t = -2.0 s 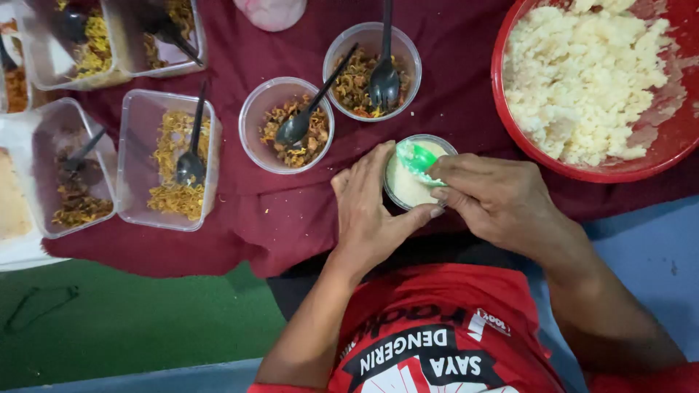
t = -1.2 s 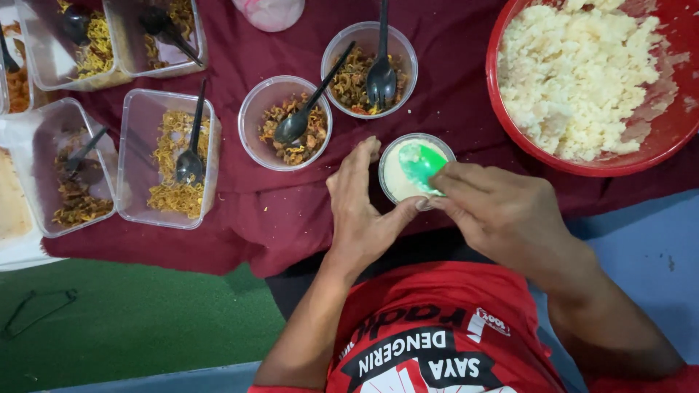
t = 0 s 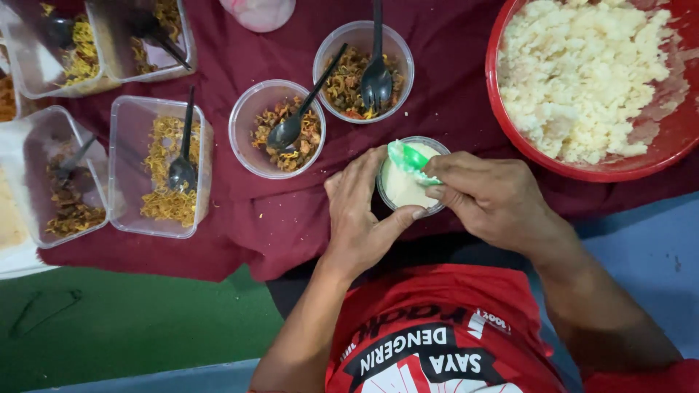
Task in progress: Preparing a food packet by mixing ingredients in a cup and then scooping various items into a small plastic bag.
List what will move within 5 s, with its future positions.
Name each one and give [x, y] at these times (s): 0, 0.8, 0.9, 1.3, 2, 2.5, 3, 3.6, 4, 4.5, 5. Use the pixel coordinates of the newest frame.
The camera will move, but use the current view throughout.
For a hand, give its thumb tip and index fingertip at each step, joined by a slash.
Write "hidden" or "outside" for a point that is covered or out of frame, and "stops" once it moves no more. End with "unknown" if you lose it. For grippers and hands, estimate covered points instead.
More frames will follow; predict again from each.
green plastic rice scoop: [413, 163] [445, 163] [450, 160] [420, 168] [414, 160] [427, 165] [439, 166] [415, 164] [415, 162] [436, 155] [418, 176]
right hand: [429, 185]/[422, 187] [452, 186]/[447, 191] [455, 185]/[452, 185] [425, 198]/[429, 191] [430, 186]/[427, 175] [442, 190]/[440, 181] [449, 197]/[451, 186] [442, 197]/[433, 187] [432, 187]/[428, 180] [453, 180]/[450, 201] [432, 205]/[432, 198]

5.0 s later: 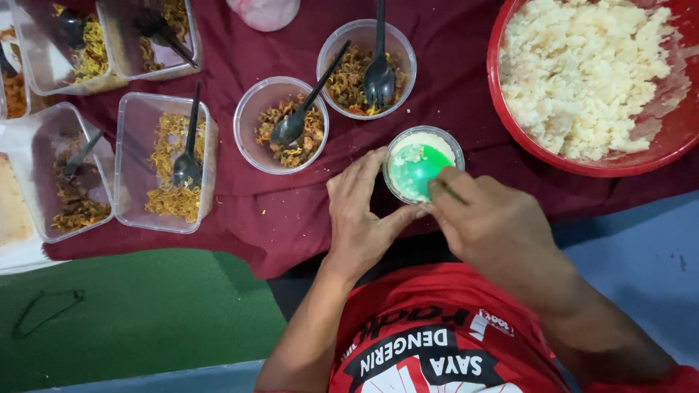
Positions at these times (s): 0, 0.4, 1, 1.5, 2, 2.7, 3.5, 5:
green plastic rice scoop: [421, 171] [412, 174] [450, 142] [424, 181] [424, 157] [417, 148] [425, 166] [448, 159]
clear cup of packed white rice: [424, 166] [423, 164] [423, 165] [420, 168] [418, 167] [418, 165] [410, 176] [410, 176]
left hand: [430, 209]/[386, 152] [430, 209]/[385, 149] [437, 223]/[380, 147] [432, 216]/[379, 149] [426, 207]/[383, 149] [430, 204]/[385, 147] [441, 217]/[375, 144] [429, 221]/[376, 144]
right hand: [434, 200]/[434, 192] [422, 200]/[419, 193] [452, 169]/[454, 164] [428, 213]/[433, 203] [433, 187]/[436, 174] [431, 176]/[432, 169] [432, 196]/[437, 190] [460, 187]/[465, 193]

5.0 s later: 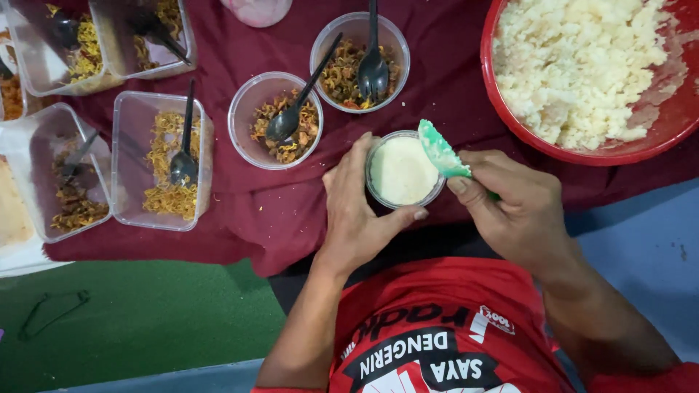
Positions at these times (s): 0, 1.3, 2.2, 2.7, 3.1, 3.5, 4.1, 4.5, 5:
green plastic rice scoop: [442, 152] [406, 151] [428, 155] [412, 149] [410, 143] [419, 155] [426, 160] [410, 153] [405, 147]
left hand: [425, 215]/[370, 138] [427, 207]/[374, 142] [428, 201]/[378, 143] [426, 200]/[379, 141] [428, 200]/[378, 138] [422, 201]/[379, 141] [431, 209]/[375, 138] stops
right hand: [454, 180]/[460, 186] [423, 178]/[425, 165] [436, 184]/[446, 179] [432, 178]/[433, 171] [426, 170]/[432, 162] [436, 178]/[438, 175] [436, 193]/[446, 181] [422, 183]/[435, 183] [422, 172]/[431, 167]

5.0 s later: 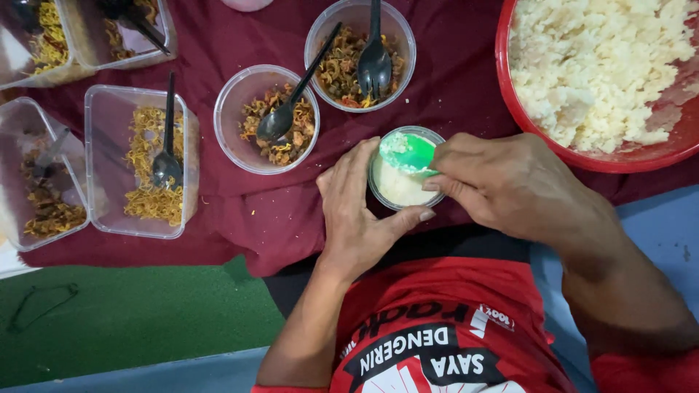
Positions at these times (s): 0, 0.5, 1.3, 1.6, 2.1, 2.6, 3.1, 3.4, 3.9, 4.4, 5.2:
green plastic rice scoop: [408, 153] [423, 165] [432, 164] [422, 153] [420, 152] [433, 155] [420, 173] [414, 173] [398, 182] [400, 188] [691, 77]
clear cup of packed white rice: [407, 168] [414, 173] [420, 168] stops
left hand: [431, 216]/[373, 143] [431, 220]/[378, 145] [434, 207]/[381, 138] [429, 204]/[384, 138] [432, 212]/[381, 141] [425, 205]/[376, 143] [422, 209]/[376, 145] [422, 209]/[378, 147] [415, 206]/[379, 148] [423, 214]/[378, 152] [420, 209]/[378, 152]
right hand: [427, 181]/[436, 175] [440, 191]/[443, 181] [443, 195]/[448, 191] [433, 185]/[448, 192] [432, 181]/[440, 181] [447, 179]/[453, 185] [457, 201]/[439, 194] [447, 208]/[428, 190] [422, 210]/[411, 197] [428, 210]/[413, 206] [685, 131]/outside

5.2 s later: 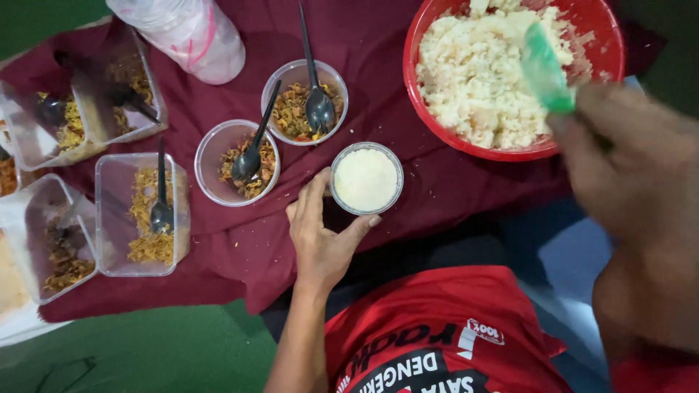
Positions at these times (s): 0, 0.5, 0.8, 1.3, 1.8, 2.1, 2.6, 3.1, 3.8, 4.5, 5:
green plastic rice scoop: [547, 74] [562, 51] [553, 57] [556, 60] [547, 66] stops
clear cup of packed white rice: [367, 179] [367, 180] [367, 178] [369, 179] [370, 178] [377, 176] [399, 176] [412, 155] stops
left hand: [377, 218]/[330, 173] [375, 217]/[331, 176] [376, 217]/[331, 175] [377, 217]/[334, 175] [380, 220]/[334, 174] [382, 218]/[342, 177] [378, 213]/[344, 178] [369, 223]/[349, 199] [336, 248]/[320, 227] [247, 297]/[221, 284] [277, 279]/[261, 266]
right hand: [558, 115]/[569, 105] [564, 82]/[578, 84] [558, 91]/[570, 90] [551, 93]/[569, 68] [388, 207]/[382, 195] [399, 199]/[400, 191] [420, 201]/[419, 195] [434, 179]/[435, 172] [340, 259]/[359, 197] [284, 273]/[291, 216] [278, 357]/[261, 343]

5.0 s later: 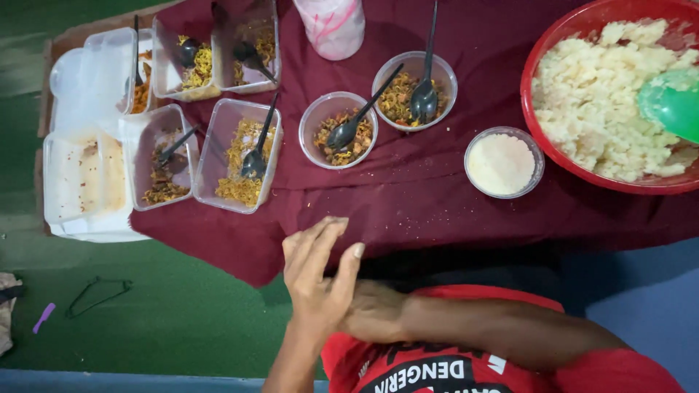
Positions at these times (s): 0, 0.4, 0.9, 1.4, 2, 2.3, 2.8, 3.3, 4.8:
small clear plastic bag with pink strip: hidden hidden hidden hidden hidden hidden [337, 8] [379, 236] [387, 200]
left hand: [355, 243]/[346, 228] [374, 209]/[366, 215] [375, 193]/[368, 193] [372, 191]/[366, 191] [371, 190]/[365, 192] [371, 190]/[366, 192] [372, 190]/[365, 192] [374, 201]/[392, 196] [391, 204]/[392, 199]
right hand: [324, 321]/[307, 304] [380, 270]/[382, 281] unknown

